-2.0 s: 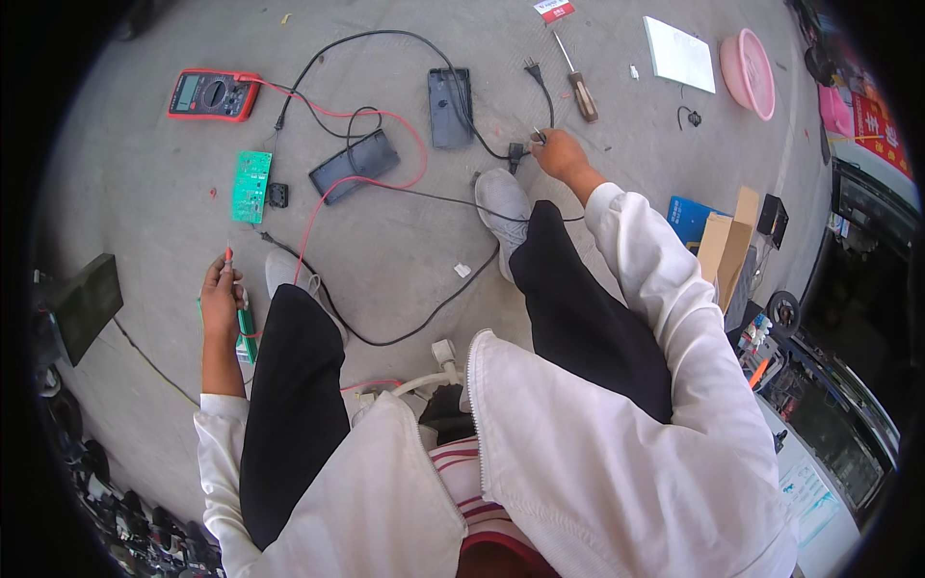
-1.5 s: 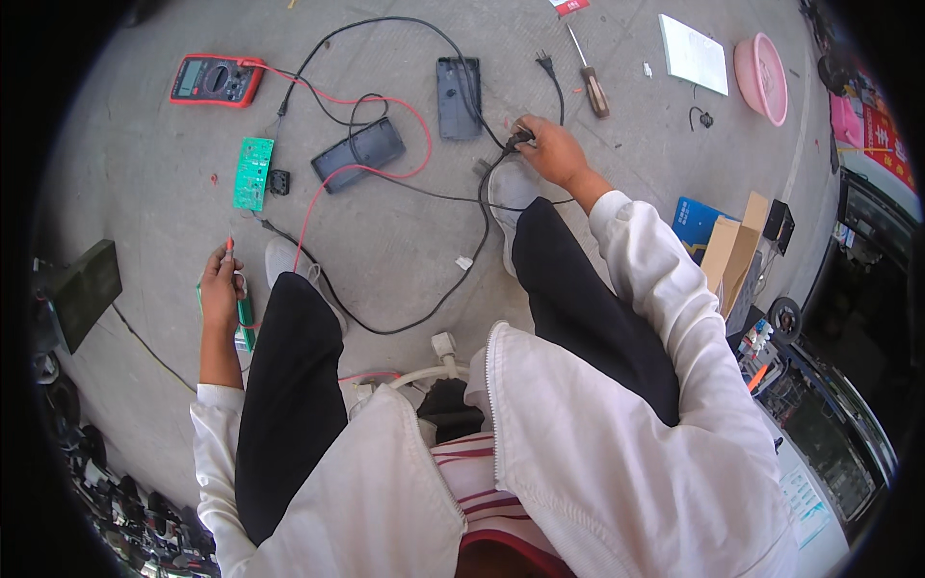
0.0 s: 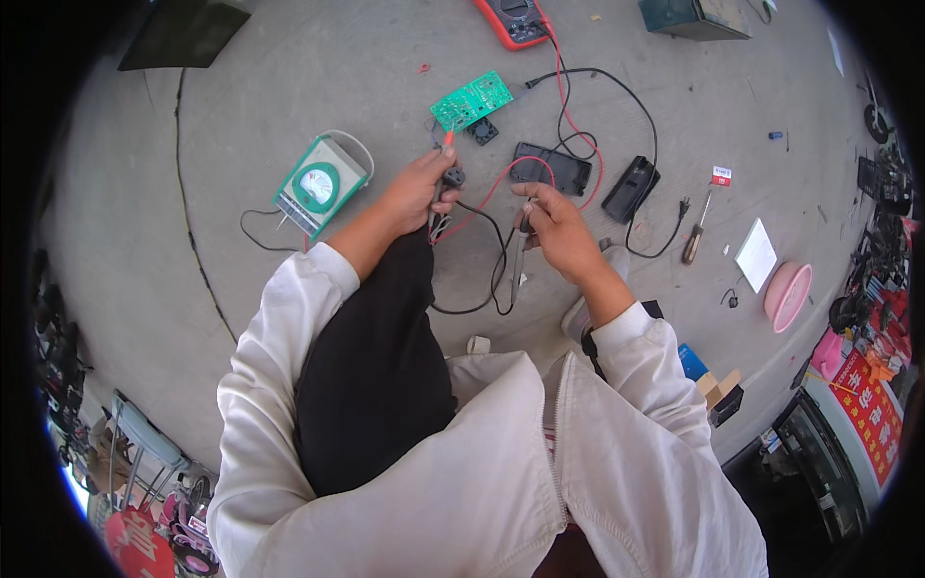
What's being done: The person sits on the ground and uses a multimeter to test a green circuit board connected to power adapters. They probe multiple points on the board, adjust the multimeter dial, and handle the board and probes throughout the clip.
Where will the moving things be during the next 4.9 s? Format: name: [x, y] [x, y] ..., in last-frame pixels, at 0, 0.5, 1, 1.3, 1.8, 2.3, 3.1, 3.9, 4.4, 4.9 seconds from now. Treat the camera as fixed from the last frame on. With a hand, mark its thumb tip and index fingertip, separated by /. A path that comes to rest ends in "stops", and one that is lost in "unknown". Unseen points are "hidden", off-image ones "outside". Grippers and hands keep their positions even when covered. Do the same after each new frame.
red-tipped multimeter probe: [445, 153] [435, 149] [425, 137] [431, 136] stops
black-tipped gray multimeter probe: [522, 246] [500, 232] [505, 238] [505, 235] [529, 178] [527, 166] [479, 156] [471, 157] [492, 160] [480, 163]
left hand: [451, 148]/[457, 166] [440, 146]/[447, 163] [428, 135]/[435, 154] [433, 135]/[438, 161] stops
right hand: [525, 206]/[512, 195] [494, 229]/[501, 224] [507, 251]/[511, 233] [513, 243]/[512, 226] [540, 170]/[533, 145] [501, 153]/[492, 146] [463, 159]/[469, 153] [457, 157]/[461, 148] [473, 163]/[476, 159] [464, 165]/[470, 157]

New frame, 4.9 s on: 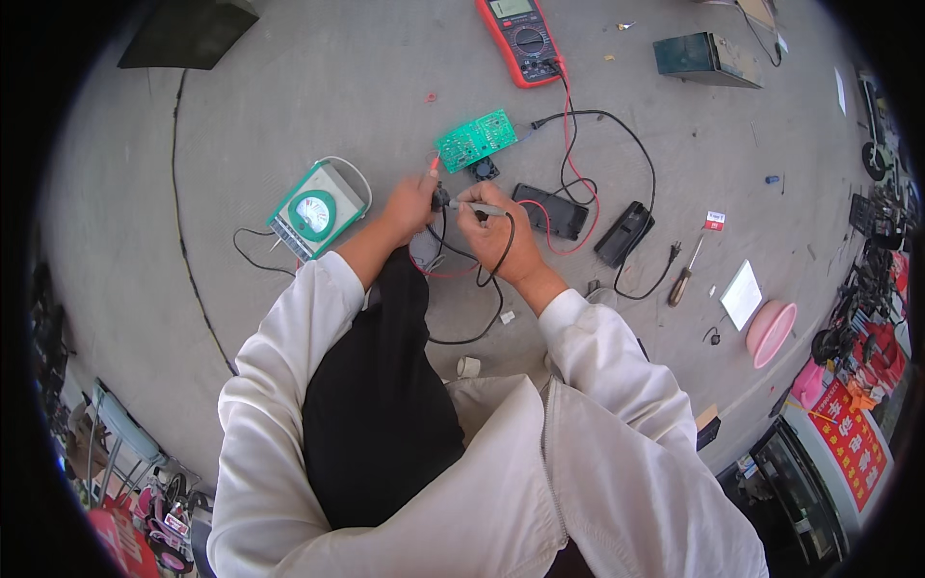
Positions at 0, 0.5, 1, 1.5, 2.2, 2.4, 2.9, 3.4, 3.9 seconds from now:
black-tipped gray multimeter probe: [480, 208] [478, 207] [481, 207] [504, 204] [507, 203] [503, 202] [491, 198] [478, 197] [474, 197]
right hand: [463, 209]/[470, 202] [463, 209]/[469, 198] [462, 207]/[468, 198] [487, 203]/[490, 201] [490, 202]/[492, 199] [488, 199]/[488, 195] [472, 200]/[476, 196] [463, 198]/[468, 191] [462, 198]/[467, 190]

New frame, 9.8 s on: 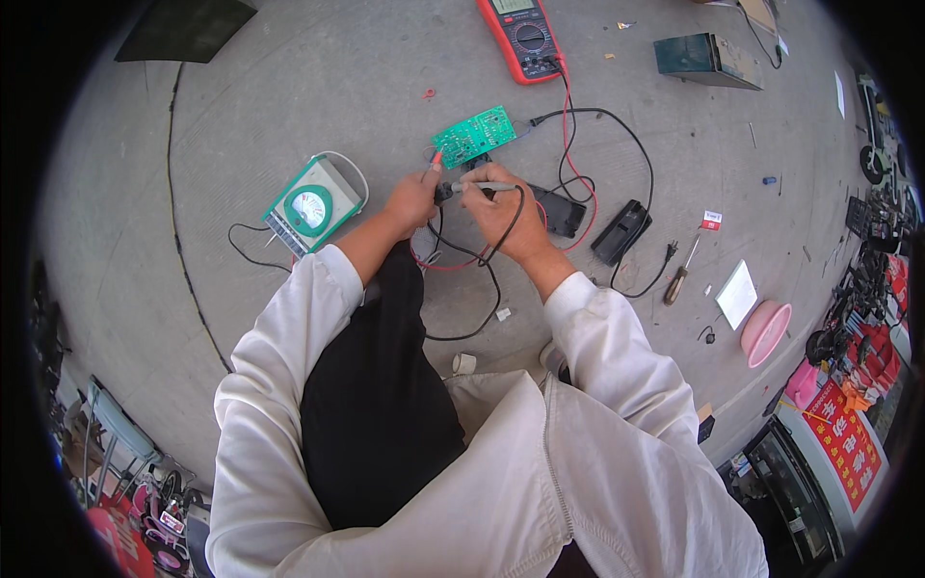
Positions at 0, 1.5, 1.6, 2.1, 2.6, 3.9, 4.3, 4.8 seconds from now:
red-tipped multimeter probe: [435, 163] [435, 163] [438, 164] [477, 241] [478, 303] [496, 317] [485, 297] [494, 286]
black-tipped gray multimeter probe: [487, 186] [500, 181] [519, 177] [510, 294] [515, 401] [502, 373] [499, 366] [499, 366]
black charger output cable with connector: [462, 337] [462, 336] [462, 337] [457, 358] [448, 393] [435, 378] [430, 369] [430, 369]
left hand: [440, 163]/[440, 190] [440, 164]/[439, 189] [444, 166]/[443, 192] [484, 238]/[476, 260] [473, 322]/[468, 303] [524, 346]/[489, 301] [506, 325]/[475, 284] [508, 317]/[477, 278]
right hand: [467, 189]/[471, 185] [479, 174]/[480, 174] [496, 173]/[498, 170] [491, 290]/[503, 284] [496, 413]/[509, 405] [485, 382]/[490, 376] [478, 377]/[486, 369] [477, 378]/[484, 371]

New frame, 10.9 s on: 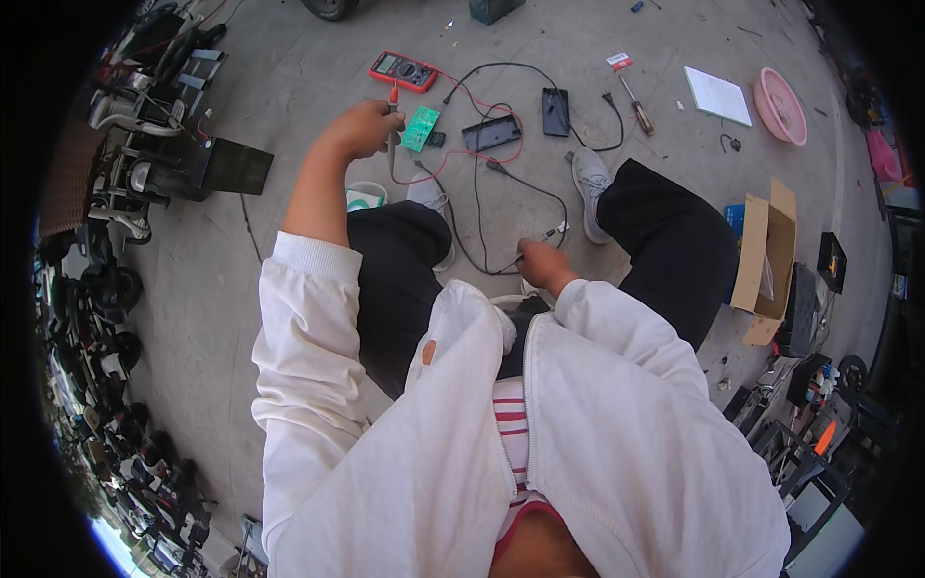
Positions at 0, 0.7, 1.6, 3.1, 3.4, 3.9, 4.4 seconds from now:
red-tipped multimeter probe: [392, 118] [383, 115] [395, 177] [420, 174] stops
black-tipped gray multimeter probe: [541, 243] [534, 239] [511, 179] [463, 169] [465, 157] stops
black charger output cable with connector: [499, 273] [499, 273] [525, 262] [485, 226] stops
left hand: [402, 115]/[398, 127] [392, 108]/[392, 121] [405, 174]/[408, 184] [432, 169]/[440, 166] [432, 167]/[437, 167] [435, 175]/[439, 174] [433, 175]/[439, 174]
right hand: [524, 260]/[525, 253] [515, 246]/[528, 246] [512, 186]/[517, 178] [454, 173]/[450, 167] [444, 164]/[442, 166] stops

